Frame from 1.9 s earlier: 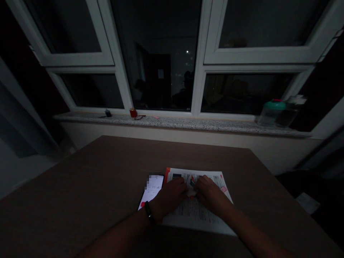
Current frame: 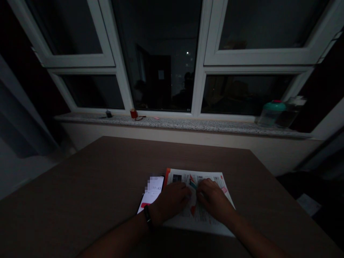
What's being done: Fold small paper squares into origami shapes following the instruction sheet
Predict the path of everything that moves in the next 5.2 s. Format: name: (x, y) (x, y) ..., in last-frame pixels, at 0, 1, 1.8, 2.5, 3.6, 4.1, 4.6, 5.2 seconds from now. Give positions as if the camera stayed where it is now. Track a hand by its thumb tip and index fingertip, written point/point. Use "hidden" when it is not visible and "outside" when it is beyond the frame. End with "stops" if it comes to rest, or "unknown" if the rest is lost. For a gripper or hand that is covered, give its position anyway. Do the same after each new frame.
left hand: (188, 199)/(190, 199) (187, 195)/(186, 190) (184, 196)/(189, 191) (188, 195)/(191, 197) (189, 203)/(190, 203) (191, 206)/(193, 194) (186, 196)/(188, 196) (184, 195)/(189, 195)
right hand: (200, 194)/(198, 196) (197, 195)/(190, 194) (200, 192)/(198, 190) (199, 196)/(194, 198) (198, 199)/(193, 199) (198, 198)/(194, 194) (201, 196)/(196, 192) (201, 188)/(200, 191)

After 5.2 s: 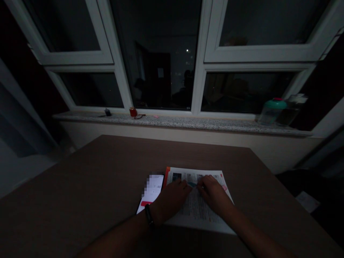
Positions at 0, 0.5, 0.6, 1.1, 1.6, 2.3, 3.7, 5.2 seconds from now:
left hand: (185, 193)/(190, 194) (186, 194)/(196, 188) (186, 193)/(196, 188) (187, 194)/(196, 188) (186, 193)/(197, 187) (187, 194)/(195, 189) (187, 192)/(196, 188) (187, 193)/(190, 191)
right hand: (201, 186)/(200, 190) (201, 186)/(203, 191) (201, 186)/(204, 192) (202, 187)/(202, 191) (201, 186)/(203, 192) (202, 191)/(202, 192) (202, 188)/(204, 197) (201, 185)/(201, 186)

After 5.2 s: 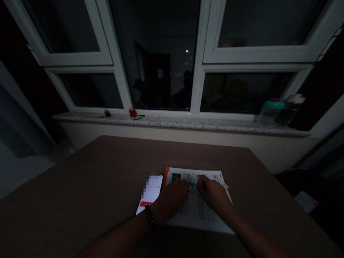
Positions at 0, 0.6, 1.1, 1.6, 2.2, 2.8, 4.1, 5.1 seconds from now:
folded patterned origami paper: (192, 186) (189, 185) (189, 187) (190, 188) (190, 186) (192, 187) (193, 194) (194, 195)
left hand: (186, 193)/(189, 192) (186, 192)/(188, 192) (188, 195)/(190, 191) (185, 197)/(190, 193) (188, 190)/(189, 179) (189, 196)/(192, 187) (187, 191)/(184, 195) (188, 191)/(184, 194)
right hand: (200, 185)/(200, 186) (198, 188)/(198, 191) (196, 193)/(191, 188) (195, 191)/(191, 191) (199, 188)/(199, 191) (198, 186)/(196, 186) (200, 191)/(199, 196) (201, 191)/(203, 197)

